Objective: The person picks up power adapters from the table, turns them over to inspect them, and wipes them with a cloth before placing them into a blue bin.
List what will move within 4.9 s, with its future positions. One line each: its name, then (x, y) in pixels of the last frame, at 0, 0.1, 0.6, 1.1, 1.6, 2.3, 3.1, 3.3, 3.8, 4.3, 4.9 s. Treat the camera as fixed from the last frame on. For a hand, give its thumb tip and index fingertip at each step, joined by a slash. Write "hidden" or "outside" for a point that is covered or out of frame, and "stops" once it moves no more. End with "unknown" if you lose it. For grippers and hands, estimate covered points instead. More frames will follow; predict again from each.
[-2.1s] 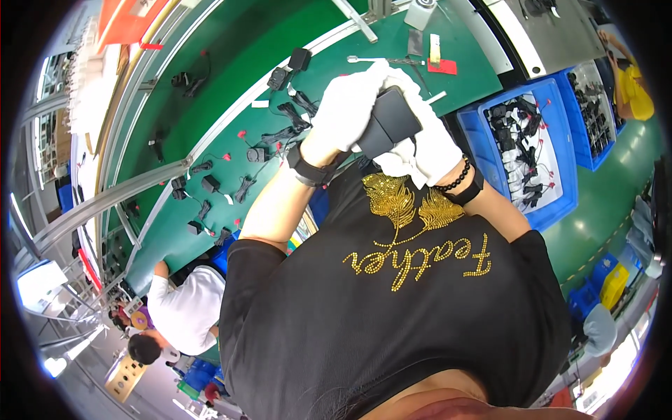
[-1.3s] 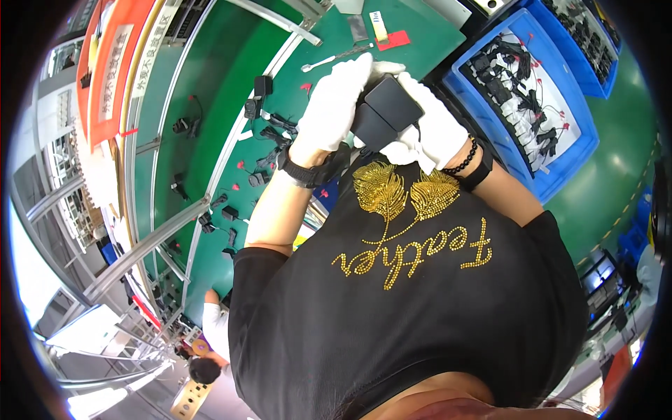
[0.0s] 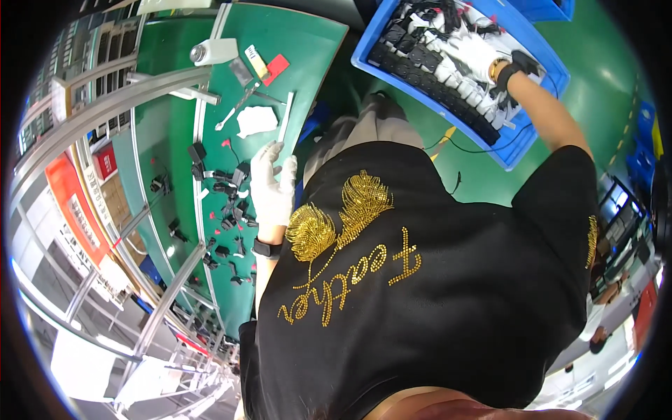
black power adapter: (198, 171) (198, 171) (198, 171) (205, 170) (185, 226) (199, 246) (201, 212) (203, 214) (202, 215) (210, 231) (208, 223)
black power adapter: (196, 152) (196, 152) (196, 152) (196, 152) (196, 152) (202, 170) (209, 161) (210, 168) (210, 180) (210, 201) (206, 211)
left hand: (290, 161)/(278, 147) (290, 169)/(277, 156) (261, 170)/(247, 163) (213, 142)/(195, 143) (187, 233)/(176, 218) (185, 241)/(190, 234) (181, 216)/(184, 195) (182, 217)/(186, 198) (199, 216)/(188, 198) (233, 213)/(182, 222) (231, 219)/(195, 204)
right hand: (467, 66)/(437, 41) (455, 69)/(433, 58) (459, 71)/(439, 52) (353, 91)/(341, 62) (221, 158)/(201, 144) (210, 184)/(192, 170) (204, 172)/(209, 158) (217, 182)/(200, 159) (214, 197)/(193, 169) (219, 203)/(187, 193) (187, 210)/(187, 200)

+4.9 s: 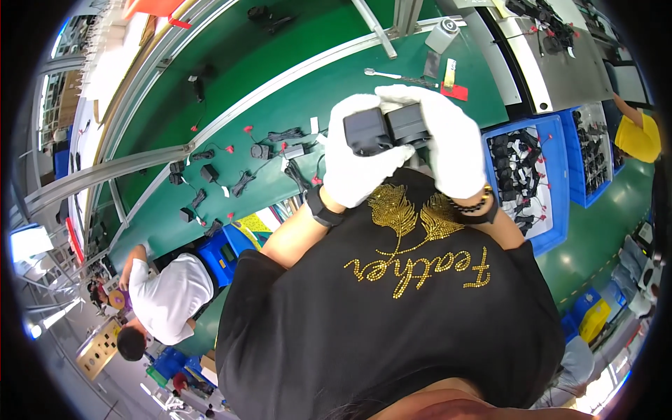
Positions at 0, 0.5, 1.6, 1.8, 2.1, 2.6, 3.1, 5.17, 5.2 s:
black power adapter: (366, 131) (404, 182) (374, 103) (403, 104) (477, 108) (494, 152) (504, 187) (541, 191) (555, 205)
black power adapter: (407, 125) (369, 144) (408, 107) (429, 95) (481, 121) (507, 151) (509, 172) (523, 175) (539, 184)
left hand: (408, 156)/(374, 102) (382, 177)/(403, 119) (402, 113)/(392, 88) (435, 124)/(404, 76) (471, 155)/(472, 108) (521, 178)/(534, 154) (524, 196)/(546, 177) (561, 164)/(547, 169) (559, 156)/(548, 160)
right hand: (427, 107)/(398, 93) (385, 142)/(358, 128) (400, 140)/(431, 84) (405, 140)/(453, 78) (505, 124)/(491, 83) (541, 164)/(516, 136) (544, 192)/(531, 158) (545, 207)/(545, 173) (557, 216)/(562, 181)

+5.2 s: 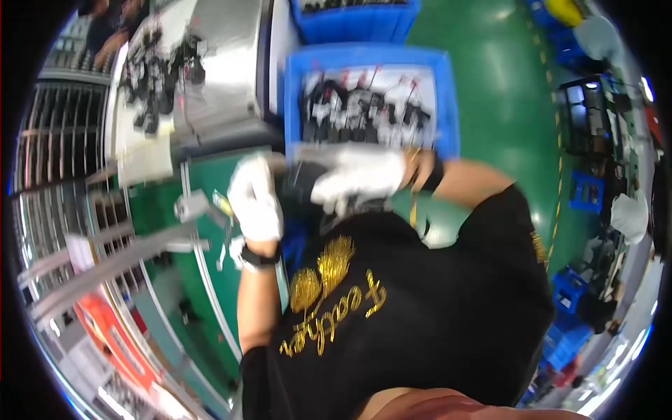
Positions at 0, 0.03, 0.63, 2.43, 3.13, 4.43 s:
black power adapter: (298, 189) (315, 171) hidden hidden hidden hidden
black power adapter: (308, 171) (318, 151) hidden hidden hidden hidden
black power adapter: hidden hidden hidden hidden (213, 341) (227, 327)
black power adapter: (164, 278) (164, 278) (164, 278) (164, 278) (164, 278) (229, 283)
left hand: (264, 163)/(281, 167) (259, 160)/(273, 162) (280, 272)/(283, 270) (188, 290)/(182, 284) (212, 349)/(210, 342) (228, 332)/(207, 323)
right hand: (311, 194)/(288, 169) (322, 180)/(295, 145) (393, 125)/(373, 127) (204, 260)/(202, 257) (213, 282)/(202, 268) (229, 316)/(202, 305)

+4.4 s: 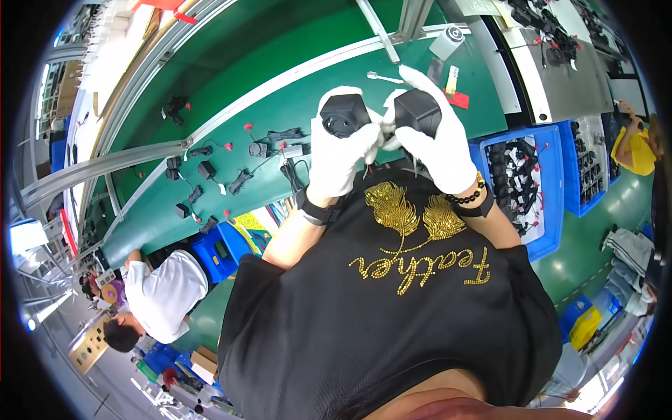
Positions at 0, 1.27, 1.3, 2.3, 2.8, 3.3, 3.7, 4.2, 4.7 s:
black power adapter: (344, 114) (396, 139) (400, 139) (485, 180) (512, 196) hidden hidden hidden hidden
black power adapter: (417, 113) (423, 114) (423, 112) (474, 132) (524, 197) hidden hidden hidden hidden
left hand: (375, 131)/(353, 85) (426, 162)/(404, 97) (430, 164)/(408, 96) (484, 152)/(492, 124) (494, 158)/(502, 151) (471, 166)/(477, 152) (441, 176)/(440, 159) (386, 162)/(378, 147) (299, 154)/(295, 140)
right hand: (404, 131)/(399, 82) (401, 161)/(440, 96) (397, 158)/(441, 96) (468, 143)/(455, 127) (521, 218)/(513, 177) (533, 236)/(538, 211) (497, 233)/(494, 219) (504, 217)/(513, 204) (378, 134)/(376, 111)

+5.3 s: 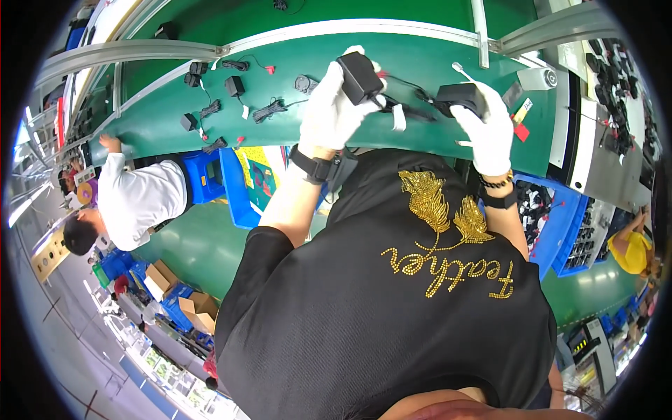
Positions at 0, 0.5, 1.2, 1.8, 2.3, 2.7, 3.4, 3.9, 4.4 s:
black power adapter: (359, 78) (415, 100) (442, 107) (440, 103) (453, 116) (461, 132) (473, 154) (464, 147) (448, 131)
black power adapter: (459, 100) (499, 121) (500, 124) (495, 116) (478, 96) (477, 121) (482, 165) (488, 157) (478, 149)
left hand: (333, 65)/(362, 51) (405, 83)/(421, 74) (412, 71)/(451, 77) (402, 70)/(441, 85) (398, 71)/(461, 111) (440, 81)/(476, 102) (441, 91)/(480, 133) (416, 100)/(447, 152) (397, 80)/(450, 123)
right hand: (454, 111)/(464, 84) (527, 118)/(487, 99) (499, 138)/(496, 125) (502, 128)/(499, 101) (477, 120)/(495, 90) (456, 141)/(452, 104) (475, 127)/(469, 100) (457, 189)/(493, 107) (485, 145)/(479, 115)

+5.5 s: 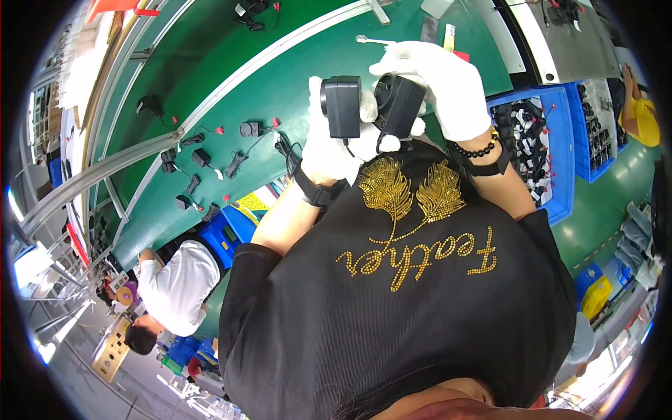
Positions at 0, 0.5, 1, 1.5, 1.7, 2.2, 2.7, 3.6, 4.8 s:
black power adapter: (341, 106) (361, 114) (358, 123) (343, 138) (369, 139) (365, 115) (345, 79) (387, 28) (375, 74)
black power adapter: (398, 104) (392, 88) (392, 95) (392, 117) (408, 111) (388, 81) (378, 65) (429, 18) (410, 52)
black power adapter: (250, 7) (250, 7) (250, 7) (250, 7) (250, 7) (250, 7) (250, 7) outside (291, 92)
left hand: (306, 76)/(359, 116) (316, 96)/(374, 102) (318, 114)/(376, 110) (295, 133)/(358, 113) (359, 145)/(377, 99) (361, 120)/(369, 79) (333, 68)/(347, 53) outside (380, 91)/(368, 41)
right hand: (407, 77)/(392, 57) (406, 113)/(392, 53) (410, 100)/(401, 61) (385, 151)/(373, 90) (393, 131)/(381, 92) (407, 103)/(401, 58) (389, 71)/(395, 46) (454, 19)/outside (423, 63)/(386, 48)

